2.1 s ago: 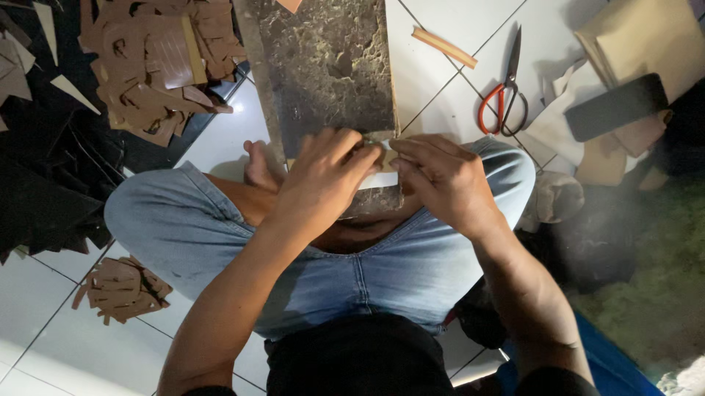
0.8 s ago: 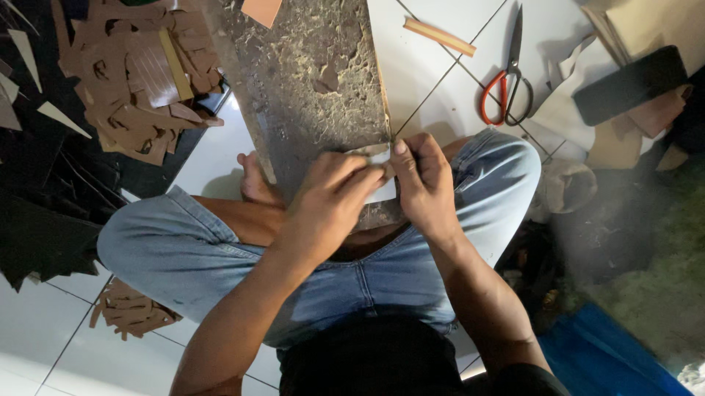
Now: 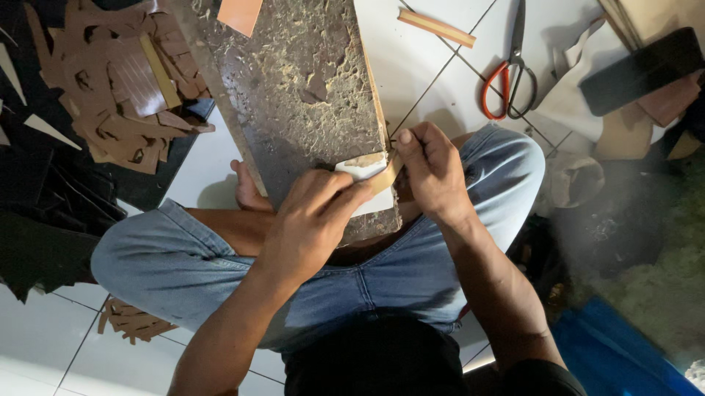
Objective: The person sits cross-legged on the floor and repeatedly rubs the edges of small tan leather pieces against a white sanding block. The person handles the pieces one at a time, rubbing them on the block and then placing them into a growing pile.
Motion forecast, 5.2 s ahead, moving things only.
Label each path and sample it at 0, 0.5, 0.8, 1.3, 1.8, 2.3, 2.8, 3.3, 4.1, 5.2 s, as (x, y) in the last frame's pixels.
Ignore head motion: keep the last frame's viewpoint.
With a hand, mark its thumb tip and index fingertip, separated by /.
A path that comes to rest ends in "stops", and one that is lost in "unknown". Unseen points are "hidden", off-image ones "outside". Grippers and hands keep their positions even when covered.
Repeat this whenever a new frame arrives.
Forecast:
tan leather strip: (383, 178) (396, 163) (400, 156) (416, 156) (369, 177) (305, 229) (300, 232) (305, 231) (379, 195) (397, 186)
left hand: (349, 208)/(370, 184) (357, 206)/(384, 173) (367, 203)/(382, 176) (379, 202)/(387, 175) (362, 177)/(379, 153) (369, 213)/(365, 176) (369, 214)/(369, 193) (357, 221)/(369, 201) (351, 218)/(370, 197) (358, 229)/(382, 200)
right hand: (401, 133)/(400, 145) (408, 122)/(405, 134) (407, 115)/(405, 130) (442, 96)/(434, 108) (354, 263)/(371, 243) (390, 192)/(384, 170) (399, 203)/(388, 186) (412, 210)/(388, 197) (398, 164)/(398, 177) (406, 158)/(402, 169)

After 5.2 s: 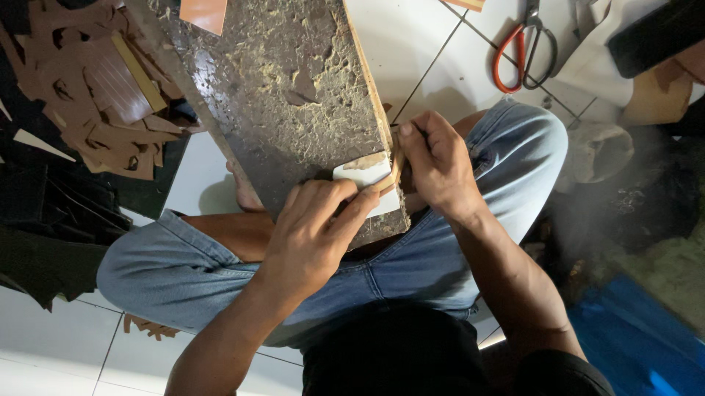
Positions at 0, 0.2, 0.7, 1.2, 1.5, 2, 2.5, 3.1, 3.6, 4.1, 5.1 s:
tan leather strip: (388, 181) (393, 176) (400, 158) (434, 148) (474, 20) outside outside outside outside outside hidden
tan leather strip: hidden hidden hidden hidden hidden hidden hidden (388, 163) (389, 177) (397, 180) (404, 174)
left hand: (357, 218)/(379, 186) (359, 215)/(379, 187) (366, 210)/(384, 179) (365, 201)/(385, 176) (324, 131)/(323, 103) unknown
right hand: (406, 129)/(403, 140) (403, 123)/(404, 134) (401, 111)/(402, 126) (468, 69)/(455, 84) (508, 20)/(514, 1) outside (485, 13)/outside (410, 166)/(399, 140) (417, 175)/(405, 158) (434, 180)/(409, 169) (420, 132)/(420, 147)

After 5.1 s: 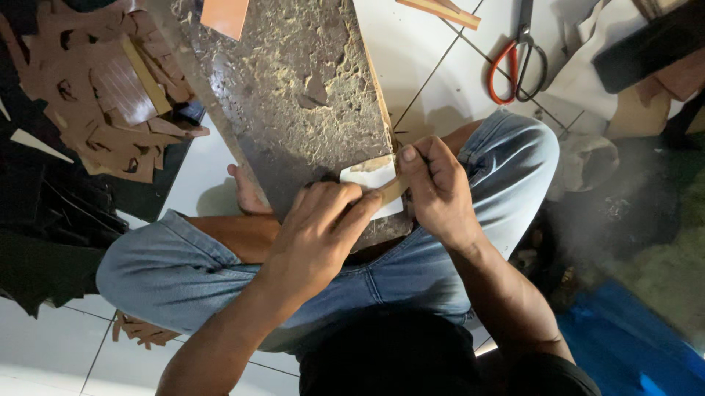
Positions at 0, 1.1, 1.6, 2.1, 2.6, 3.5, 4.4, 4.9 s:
tan leather strip: (390, 190) (419, 159) (478, 166) (396, 258) (289, 274) (362, 240) (395, 187) (401, 180)
left hand: (360, 221)/(377, 192) (374, 220)/(390, 191) (392, 218)/(393, 187) (370, 229)/(381, 204) (354, 213)/(363, 190) (371, 220)/(378, 192) (366, 223)/(381, 195) (366, 222)/(386, 188)
right hand: (406, 151)/(406, 165) (419, 123)/(423, 138) (521, 110)/(509, 123) (364, 275)/(378, 263) (395, 203)/(383, 181) (415, 171)/(410, 158) (403, 156)/(401, 168) (404, 147)/(402, 157)

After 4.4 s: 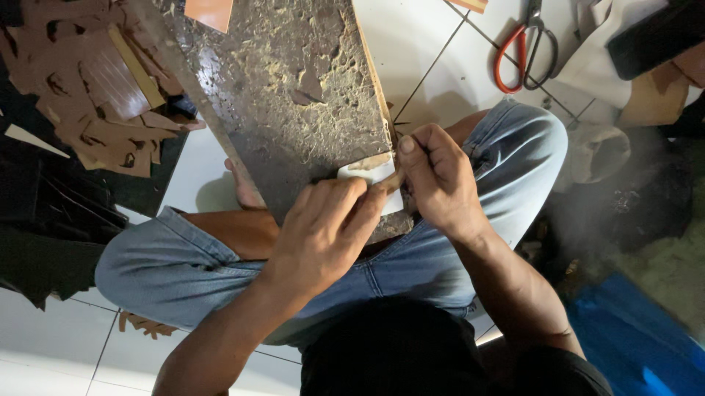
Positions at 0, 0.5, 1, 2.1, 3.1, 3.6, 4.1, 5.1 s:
tan leather strip: (391, 183) (399, 173) (408, 155) (538, 135) outside outside stops
tan leather strip: (209, 12) (209, 12) (209, 12) (209, 12) (209, 12) outside (232, 64) (320, 189)
left hand: (365, 214)/(381, 185) (365, 213)/(386, 178) (371, 210)/(388, 181) (385, 198)/(376, 157) (213, 54)/(162, 4) (176, 9)/outside (245, 136)/(246, 110) (367, 189)/(363, 161)
right hand: (405, 143)/(403, 155) (406, 133)/(404, 143) (405, 119)/(408, 131) (597, 78)/(567, 97) outside (480, 6)/outside (485, 55)/(486, 24) (400, 164)/(401, 146)

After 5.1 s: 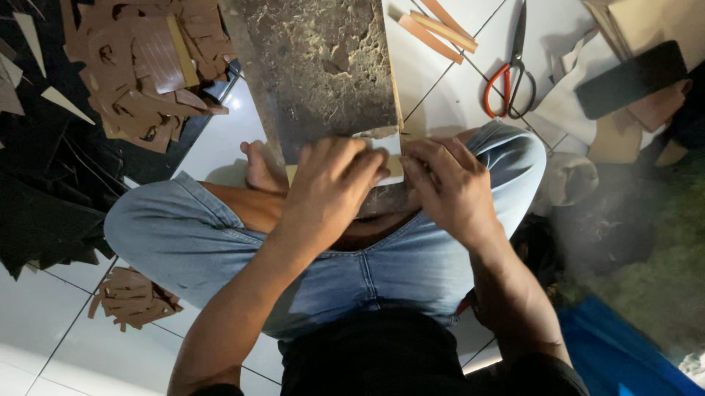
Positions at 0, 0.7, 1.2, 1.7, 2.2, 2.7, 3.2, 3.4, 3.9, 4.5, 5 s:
tan leather strip: (347, 171) (347, 175) (399, 166) (396, 180) (407, 177) (414, 168) (484, 139) (418, 160) (343, 176) (340, 182) (343, 182)
left hand: (381, 183)/(382, 157) (377, 189)/(381, 167) (385, 191)/(394, 164) (370, 204)/(386, 178) (373, 208)/(395, 176) (389, 201)/(403, 174) (410, 189)/(408, 163) (414, 178)/(416, 149) (369, 202)/(379, 174) (382, 197)/(381, 170) (365, 208)/(381, 180)
right hand: (409, 166)/(412, 150) (418, 189)/(402, 165) (407, 150)/(408, 157) (410, 157)/(408, 169) (421, 143)/(420, 156) (425, 136)/(427, 148) (515, 145)/(511, 146) (410, 236)/(437, 213) (408, 179)/(405, 156) (405, 185)/(398, 164) (414, 190)/(398, 173)

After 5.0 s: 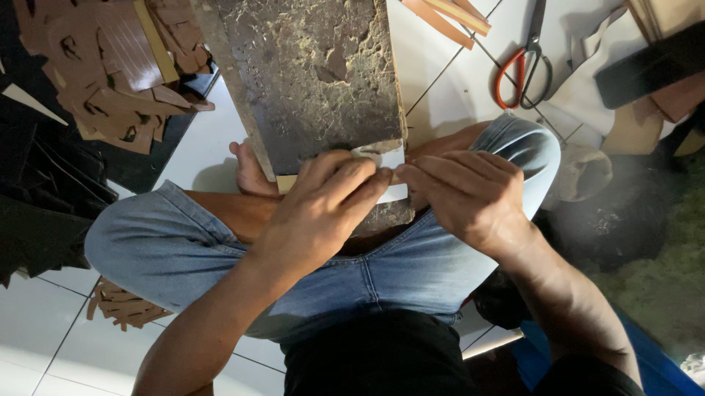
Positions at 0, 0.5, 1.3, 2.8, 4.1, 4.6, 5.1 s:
tan leather strip: (342, 179) (404, 169) (408, 175) (413, 161) outside stops
left hand: (367, 205)/(383, 175) (381, 201)/(398, 168) (376, 209)/(398, 179) (390, 202)/(401, 179) unknown
right hand: (420, 185)/(403, 169) (412, 155)/(409, 159) (415, 152)/(413, 164) (415, 118)/(414, 133) (478, 33)/(484, 21) (472, 36)/(476, 25) (468, 34)/(472, 26)

